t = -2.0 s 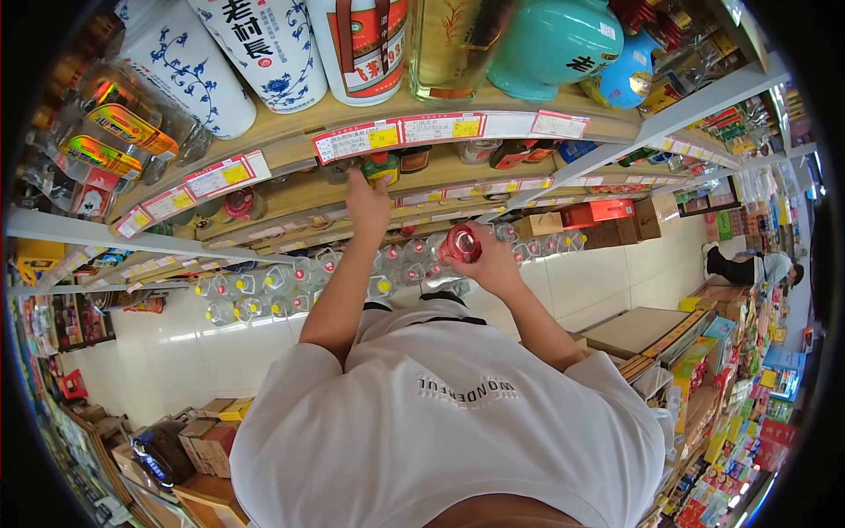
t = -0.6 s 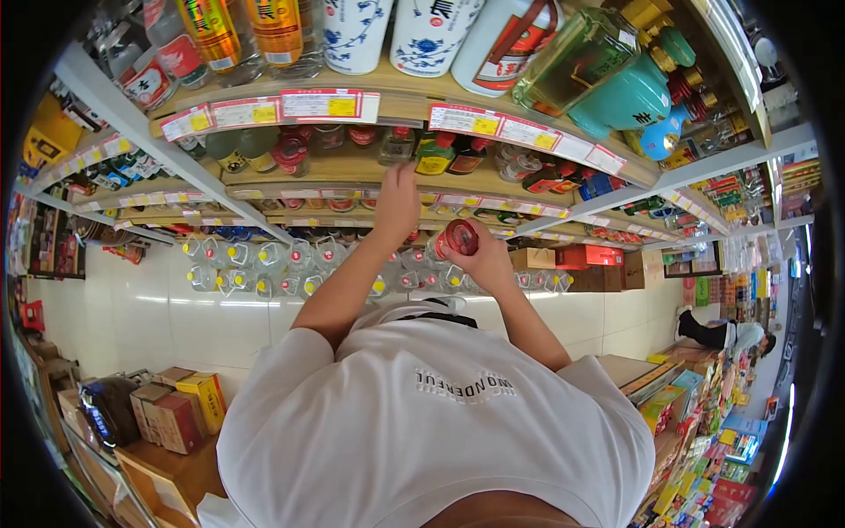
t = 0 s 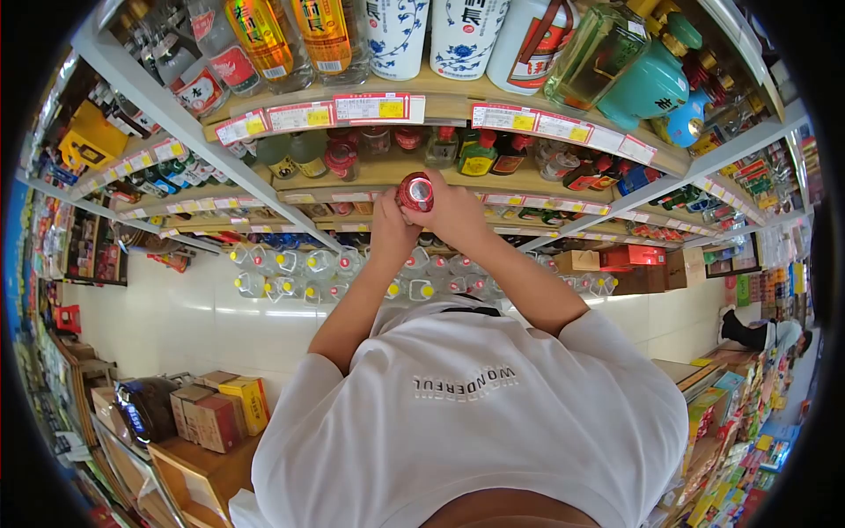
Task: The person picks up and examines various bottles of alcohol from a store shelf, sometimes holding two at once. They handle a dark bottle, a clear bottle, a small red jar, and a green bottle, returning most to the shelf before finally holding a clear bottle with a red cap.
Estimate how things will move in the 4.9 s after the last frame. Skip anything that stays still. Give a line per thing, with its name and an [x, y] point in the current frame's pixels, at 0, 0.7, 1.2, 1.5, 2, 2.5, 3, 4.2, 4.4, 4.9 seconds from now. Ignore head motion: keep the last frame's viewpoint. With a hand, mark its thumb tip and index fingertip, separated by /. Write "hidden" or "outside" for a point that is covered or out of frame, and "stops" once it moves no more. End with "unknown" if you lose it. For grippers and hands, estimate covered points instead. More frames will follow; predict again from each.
small glass jar with red lid: [416, 194] [404, 160] stops
left hand: [420, 220]/[397, 188] [417, 176]/[387, 158] [418, 176]/[390, 154] [392, 215]/[380, 200] [396, 265]/[395, 256] [396, 237]/[394, 228] [454, 229]/[450, 209] [604, 213]/[601, 193] [630, 205]/[628, 186] [639, 184]/[622, 167]
right hand: [405, 214]/[430, 174] [498, 280]/[503, 269] [516, 318]/[520, 315] [519, 331]/[521, 333] [538, 359]/[541, 360] [546, 348]/[546, 350] [565, 354]/[566, 359] [585, 373]/[598, 368] [580, 379]/[592, 375] [583, 389]/[590, 389]

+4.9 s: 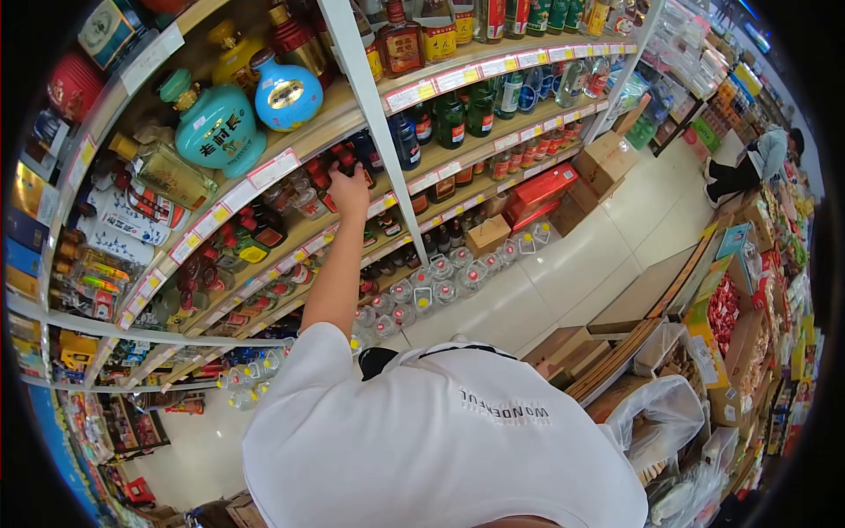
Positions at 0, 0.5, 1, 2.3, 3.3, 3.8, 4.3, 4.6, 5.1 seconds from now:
left hand: [361, 163]/[340, 163] [357, 161]/[343, 159] [363, 168]/[346, 162] [355, 170]/[335, 159] [314, 205]/[292, 202] [309, 207]/[286, 204] [310, 205]/[288, 203] [345, 212]/[323, 212] [346, 199]/[323, 211]

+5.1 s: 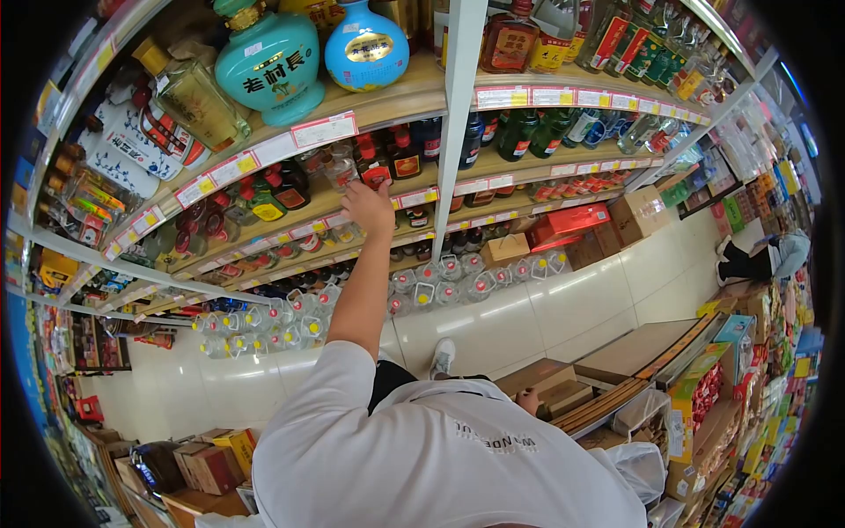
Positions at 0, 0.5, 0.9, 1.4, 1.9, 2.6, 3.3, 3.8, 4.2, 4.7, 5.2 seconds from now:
left hand: [387, 182]/[359, 187] [384, 179]/[357, 186] [385, 182]/[358, 188] [386, 183]/[371, 181] [355, 139]/[339, 124] [359, 135]/[340, 119] [353, 136]/[341, 122] [322, 243]/[322, 233] [260, 327]/[252, 318] [214, 355]/[206, 351] [253, 404]/[251, 400]
right hand: [518, 393]/[528, 389] [518, 392]/[528, 389] [518, 389]/[528, 385] [515, 379]/[524, 376] [517, 384]/[526, 381] [521, 385]/[528, 382] [519, 385]/[527, 383] [511, 385]/[520, 379] [475, 341]/[481, 329] [310, 266]/[305, 247] [245, 226]/[236, 207]

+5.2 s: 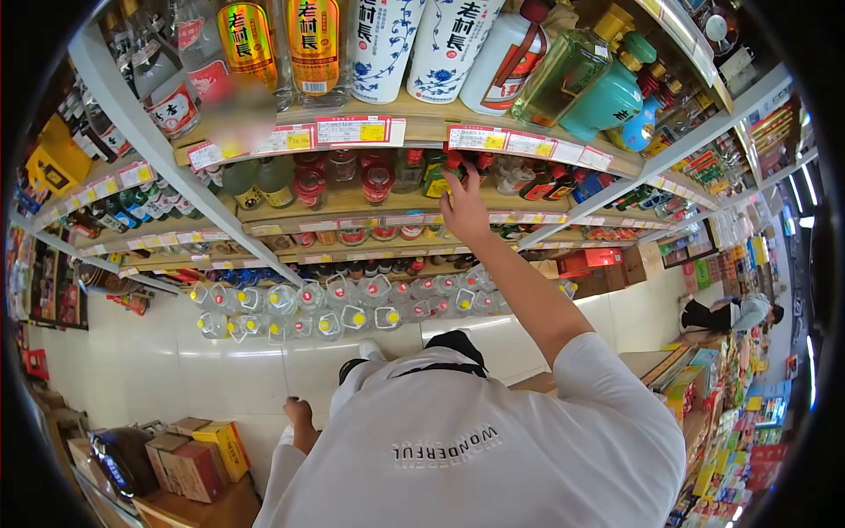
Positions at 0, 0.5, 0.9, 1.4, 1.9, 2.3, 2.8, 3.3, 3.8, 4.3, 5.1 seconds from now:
green bottle with yellow label and red cap: [438, 180] [438, 180] [437, 180] [439, 197] [416, 267] [411, 279] [387, 292] [379, 291] [362, 293] [333, 287] [339, 285]
left hand: [301, 402]/[296, 397] [298, 388]/[293, 384] [287, 377]/[282, 373] [311, 298]/[308, 290] [394, 243]/[429, 252] [385, 249]/[436, 265] [359, 262]/[411, 272] [354, 265]/[408, 266] [328, 276]/[376, 268] [291, 275]/[340, 259] [303, 265]/[356, 253]
right hand: [445, 195]/[445, 171] [442, 171]/[445, 156] [444, 169]/[446, 158] [448, 182]/[449, 171] [427, 231]/[426, 214] [414, 236]/[415, 208] [459, 237]/[458, 228] [468, 191]/[494, 177] [455, 182]/[484, 176] [454, 182]/[489, 175] [453, 183]/[478, 179]

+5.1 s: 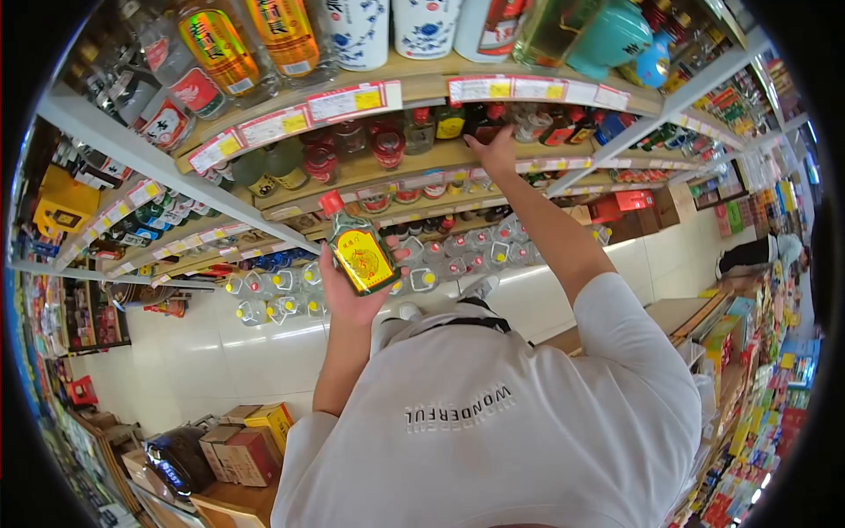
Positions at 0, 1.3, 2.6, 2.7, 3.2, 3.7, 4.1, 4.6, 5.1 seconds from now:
small glass jar with red lid: [388, 148] [389, 148] [477, 239] [488, 244] [533, 230] [570, 228] [585, 237] [597, 244] [614, 242]
green bottle with yellow label and red cap: [362, 256] [329, 291] [405, 249] [420, 244] [465, 224] [510, 216] [522, 223] [530, 208] [522, 145]
left hand: [321, 243]/[373, 223] [291, 288]/[335, 261] [380, 229]/[429, 228] [396, 221]/[447, 224] [457, 199]/[488, 203] [510, 195]/[532, 201] [525, 200]/[534, 204] [539, 195]/[541, 190] [543, 150]/[529, 133]
right hand: [467, 137]/[493, 130] [373, 162]/[405, 150] [467, 259]/[472, 220] [479, 263]/[483, 228] [526, 242]/[527, 216] [565, 236]/[563, 215] [579, 245]/[577, 222] [592, 256]/[588, 232] [610, 254]/[607, 230]

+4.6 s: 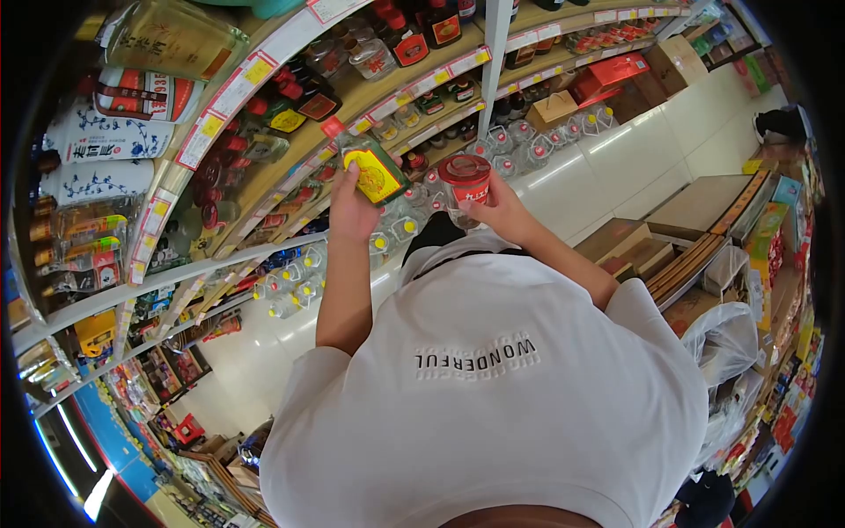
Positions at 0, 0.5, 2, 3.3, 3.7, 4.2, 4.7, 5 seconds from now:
small glass jar with red lid: [466, 183] [490, 172] [517, 174] [451, 159] [390, 190] [340, 233] [242, 227] [237, 195]
green bottle with yellow label and red cap: [371, 172] [346, 99] [349, 86] stops
left hand: [352, 163]/[366, 148] [361, 95]/[338, 86] [357, 84]/[330, 78] [440, 177]/[422, 146] [405, 196]/[386, 177] [350, 231]/[338, 221] [252, 222]/[235, 224] [249, 192]/[224, 198]
right hand: [458, 206]/[459, 167] [483, 196]/[484, 154] [509, 193]/[511, 155] [443, 184]/[461, 134] [400, 218]/[396, 163] [354, 254]/[339, 208] [311, 258]/[304, 213] [347, 267]/[348, 228]

